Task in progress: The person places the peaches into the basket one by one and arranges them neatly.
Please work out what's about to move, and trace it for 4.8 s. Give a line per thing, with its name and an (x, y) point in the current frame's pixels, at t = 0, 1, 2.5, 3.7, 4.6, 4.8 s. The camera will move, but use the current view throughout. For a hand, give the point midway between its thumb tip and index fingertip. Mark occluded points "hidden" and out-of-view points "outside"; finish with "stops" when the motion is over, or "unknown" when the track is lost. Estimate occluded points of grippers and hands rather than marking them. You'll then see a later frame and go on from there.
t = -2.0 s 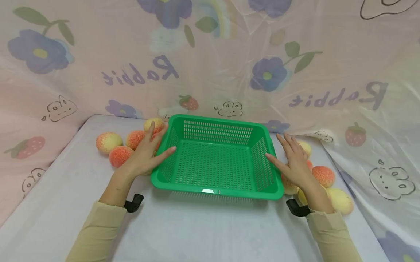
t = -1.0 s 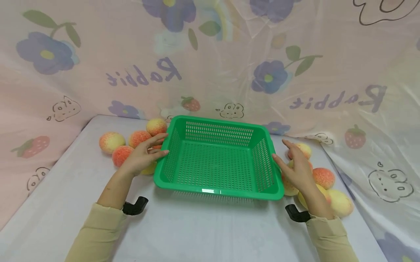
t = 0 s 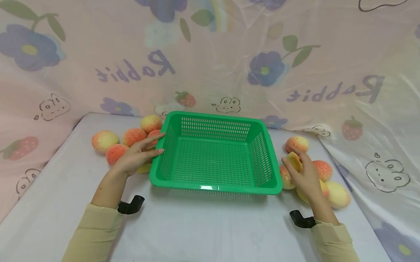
red and pale yellow speckled peach: (287, 177) (289, 176) (294, 169) (292, 151) (273, 130) (268, 128)
right hand: (289, 153) (290, 168) (298, 166) (298, 145) (277, 124) (271, 122)

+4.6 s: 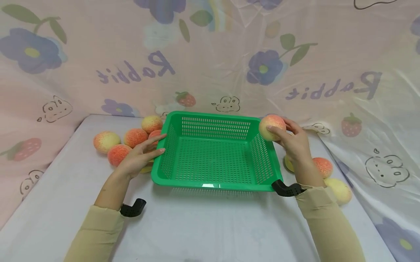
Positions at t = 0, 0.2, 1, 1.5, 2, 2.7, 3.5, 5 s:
red and pale yellow speckled peach: (272, 127) (267, 126) (244, 129) (241, 133) (241, 139) (241, 143) stops
right hand: (276, 122) (270, 120) (247, 122) (243, 127) (242, 134) (244, 137) (245, 137) (256, 130)

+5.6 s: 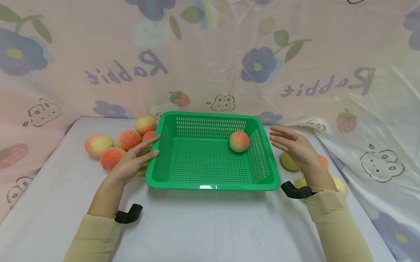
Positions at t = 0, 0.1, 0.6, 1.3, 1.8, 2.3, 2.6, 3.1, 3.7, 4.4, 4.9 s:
yellow peach with a red blush: (290, 161) (290, 161) (290, 161) (290, 161) (292, 157) (288, 158) (288, 158) (289, 155) (290, 146) (281, 132) (267, 125)
right hand: (274, 132) (278, 134) (292, 138) (300, 144) (295, 147) (292, 151) (291, 150) (292, 147) (293, 137) (283, 121) (270, 115)

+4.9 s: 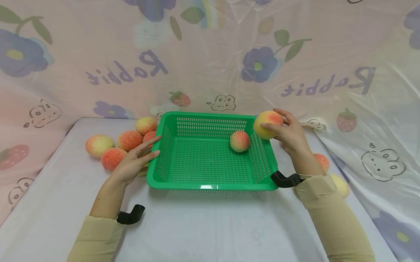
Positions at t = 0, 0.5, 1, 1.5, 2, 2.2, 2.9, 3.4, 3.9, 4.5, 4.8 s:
yellow peach with a red blush: (268, 124) (250, 124) (233, 127) (226, 131) (219, 136) (218, 138) (220, 142) stops
right hand: (271, 115) (252, 116) (236, 120) (227, 123) (219, 129) (217, 132) (219, 136) (220, 136) (227, 133) (243, 130) (252, 123)

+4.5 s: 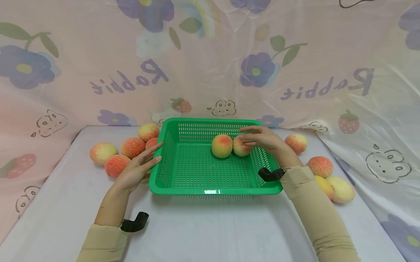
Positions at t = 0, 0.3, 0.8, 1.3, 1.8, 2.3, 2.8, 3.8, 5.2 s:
red and pale yellow speckled peach: (296, 143) (296, 143) (296, 143) (296, 143) (296, 143) (296, 143) (296, 143) (294, 146) (286, 133)
right hand: (243, 134) (252, 127) (269, 119) (290, 117) (298, 121) (301, 124) (302, 128) (299, 140) (291, 124)

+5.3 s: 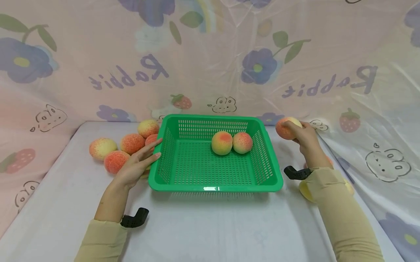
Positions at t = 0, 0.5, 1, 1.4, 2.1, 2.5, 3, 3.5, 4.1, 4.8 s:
red and pale yellow speckled peach: (288, 128) (281, 122) (270, 120) (260, 120) (240, 118) (231, 120) (223, 123) (215, 127) (203, 134) (198, 138)
right hand: (292, 121) (286, 115) (275, 112) (262, 111) (241, 111) (233, 112) (225, 114) (215, 120) (202, 130) (198, 135)

